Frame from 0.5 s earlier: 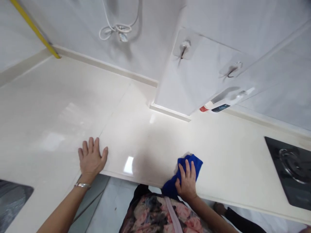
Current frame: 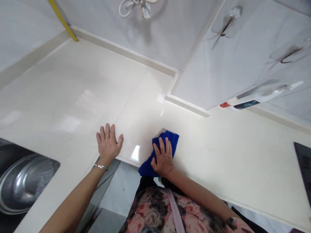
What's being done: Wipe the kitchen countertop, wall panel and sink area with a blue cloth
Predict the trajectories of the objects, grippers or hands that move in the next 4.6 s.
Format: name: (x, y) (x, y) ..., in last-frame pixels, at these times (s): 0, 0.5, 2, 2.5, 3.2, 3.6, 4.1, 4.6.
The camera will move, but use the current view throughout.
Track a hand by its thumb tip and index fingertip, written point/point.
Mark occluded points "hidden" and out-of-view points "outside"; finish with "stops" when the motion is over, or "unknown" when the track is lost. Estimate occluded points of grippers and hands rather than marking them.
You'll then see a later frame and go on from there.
blue cloth: (159, 152) (151, 147) (179, 158) (195, 134) (177, 145) (178, 147) (180, 158) (181, 148)
left hand: (122, 136)/(113, 125) (119, 135)/(112, 126) (174, 136)/(173, 138) (179, 115)/(188, 113) (156, 149)/(162, 140) (158, 140)/(159, 138) (158, 158)/(152, 156) (187, 126)/(190, 121)
right hand: (153, 159)/(153, 144) (147, 147)/(149, 135) (191, 154)/(187, 151) (217, 146)/(219, 137) (183, 165)/(186, 159) (185, 155)/(184, 154) (200, 176)/(197, 172) (209, 150)/(211, 148)

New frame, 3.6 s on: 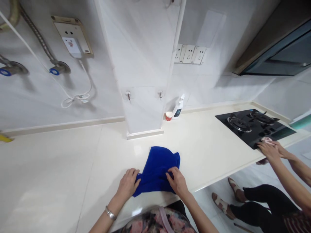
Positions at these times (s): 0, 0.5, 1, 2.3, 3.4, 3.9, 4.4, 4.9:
blue cloth: (159, 171) (156, 177) (162, 170) (164, 161) (164, 146) (163, 158) (172, 176) (194, 170)
left hand: (139, 178)/(140, 176) (137, 190)/(133, 194) (154, 149)/(155, 144) (159, 161)/(161, 153) (162, 141)/(163, 135) (161, 153)/(161, 145) (170, 174)/(171, 162) (193, 168)/(196, 156)
right hand: (167, 173)/(167, 173) (178, 179)/(177, 179) (179, 155)/(181, 153) (174, 154)/(175, 148) (165, 138)/(167, 131) (165, 149)/(168, 141) (176, 170)/(178, 158) (199, 167)/(200, 157)

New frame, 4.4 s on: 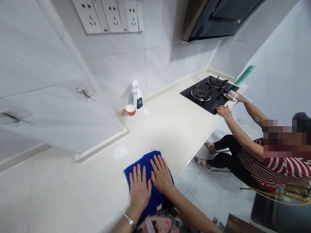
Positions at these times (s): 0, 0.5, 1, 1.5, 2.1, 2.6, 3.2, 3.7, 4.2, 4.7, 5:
blue cloth: (149, 183) (170, 163) (170, 135) (160, 119) (155, 110) (160, 128) (151, 155) (123, 195) outside (75, 216) (66, 203)
left hand: (147, 180)/(145, 167) (169, 161)/(169, 148) (168, 133)/(167, 125) (158, 117)/(157, 111) (154, 108)/(152, 104) (158, 123)/(155, 118) (149, 156)/(144, 147) (113, 199)/(108, 186) outside/(70, 228) (64, 219)/(56, 209) (55, 206)/(50, 195)
right hand: (152, 173)/(150, 160) (174, 157)/(172, 146) (171, 129)/(172, 122) (161, 114)/(162, 108) (156, 106)/(156, 101) (160, 123)/(160, 117) (151, 151)/(152, 142) (121, 183)/(120, 170) (88, 217)/(87, 200) (73, 201)/(72, 186) (67, 189)/(68, 175)

